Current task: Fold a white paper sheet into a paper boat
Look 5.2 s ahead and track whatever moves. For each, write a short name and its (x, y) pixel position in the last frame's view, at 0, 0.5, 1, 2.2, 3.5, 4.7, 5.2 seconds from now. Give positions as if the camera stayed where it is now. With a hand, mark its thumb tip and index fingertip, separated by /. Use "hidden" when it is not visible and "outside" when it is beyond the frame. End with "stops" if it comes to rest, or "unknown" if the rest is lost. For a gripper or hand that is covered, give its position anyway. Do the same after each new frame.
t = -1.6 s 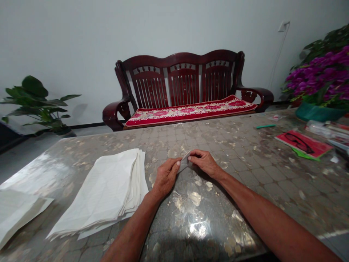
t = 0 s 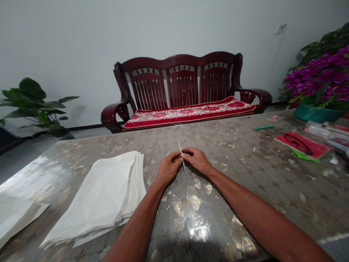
left hand: (183, 158)/(183, 154) (183, 159)/(183, 155) (180, 158)/(179, 151) (178, 158)/(181, 152) (174, 165)/(181, 161) (178, 166)/(182, 164) (181, 167)/(182, 164)
right hand: (182, 155)/(181, 152) (182, 155)/(180, 153) (185, 154)/(181, 153) (185, 156)/(180, 155) (191, 164)/(183, 161) (187, 165)/(183, 162) (185, 166)/(184, 161)

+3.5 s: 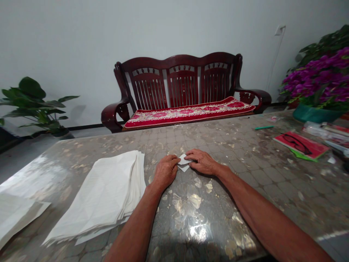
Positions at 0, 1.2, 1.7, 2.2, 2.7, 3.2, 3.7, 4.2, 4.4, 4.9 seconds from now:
left hand: (175, 164)/(182, 161) (178, 165)/(182, 163) (181, 166)/(182, 164) (182, 166)/(182, 163) (185, 166)/(182, 163) (186, 167)/(182, 163) (186, 168)/(187, 167) (187, 171)/(190, 168) (189, 175)/(190, 167) (190, 177)/(190, 165)
right hand: (191, 163)/(183, 161) (188, 165)/(184, 162) (186, 166)/(184, 161) (188, 162)/(184, 157) (189, 162)/(184, 158) (186, 162)/(184, 158) (188, 160)/(185, 157) (186, 158)/(187, 155) (186, 155)/(188, 154) (186, 154)/(188, 153)

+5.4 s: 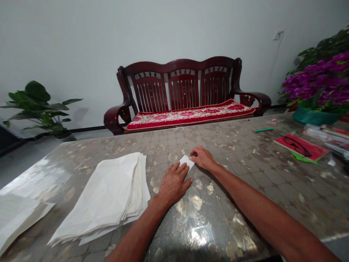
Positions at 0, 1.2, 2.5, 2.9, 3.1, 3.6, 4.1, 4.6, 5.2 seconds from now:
left hand: (191, 180)/(191, 168) (191, 185)/(190, 171) (190, 183)/(190, 172) (188, 179)/(188, 168) (181, 173)/(186, 165) (184, 169)/(185, 166) (184, 166)/(185, 166) (186, 165)/(187, 163) (181, 162)/(181, 163)
right hand: (191, 158)/(191, 156) (184, 154)/(188, 154) (191, 158)/(189, 156) (194, 161)/(190, 158) (195, 161)/(190, 160) (198, 163)/(189, 160) (191, 167)/(188, 162) (191, 163)/(188, 162) (191, 159)/(191, 160)

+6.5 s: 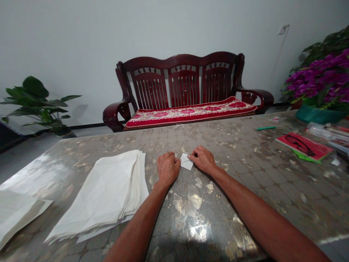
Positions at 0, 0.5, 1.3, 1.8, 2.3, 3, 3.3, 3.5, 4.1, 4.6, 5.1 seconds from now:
left hand: (178, 160)/(177, 164) (178, 160)/(177, 164) (182, 159)/(178, 164) (184, 159)/(177, 161) (184, 159)/(177, 161) (182, 159)/(178, 162) (180, 160)/(178, 164) (180, 160)/(177, 163) (180, 160)/(178, 160) (182, 162)/(186, 158) (185, 166)/(186, 158)

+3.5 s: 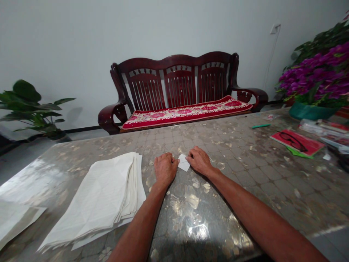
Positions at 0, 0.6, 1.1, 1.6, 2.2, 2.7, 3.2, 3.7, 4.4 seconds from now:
left hand: (177, 160)/(175, 164) (177, 160)/(175, 161) (179, 162)/(183, 158) (182, 166)/(183, 158) (179, 174)/(178, 163) (181, 159)/(177, 162) (183, 160)/(180, 160) (177, 153)/(172, 147) (183, 155)/(181, 152)
right hand: (188, 157)/(189, 159) (187, 159)/(189, 158) (192, 158)/(189, 158) (191, 157)/(188, 158) (191, 158)/(187, 157) (193, 158)/(187, 157) (193, 158)/(187, 156) (179, 166)/(178, 154) (186, 155)/(185, 153)

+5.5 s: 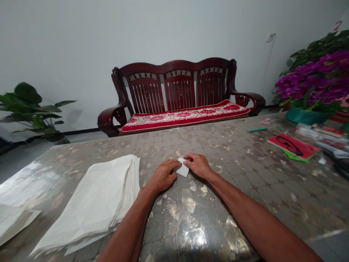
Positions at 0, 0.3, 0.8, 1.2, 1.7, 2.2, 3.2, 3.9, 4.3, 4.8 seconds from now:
left hand: (173, 174)/(184, 166) (181, 178)/(185, 168) (184, 182)/(187, 169) (181, 173)/(186, 170) (181, 173)/(184, 171) (177, 167)/(177, 170) (177, 166)/(175, 171) stops
right hand: (186, 163)/(183, 160) (187, 162)/(185, 161) (190, 162)/(186, 163) (189, 162)/(186, 162) (191, 173)/(186, 171) (188, 164)/(190, 168) (188, 162)/(191, 165) stops

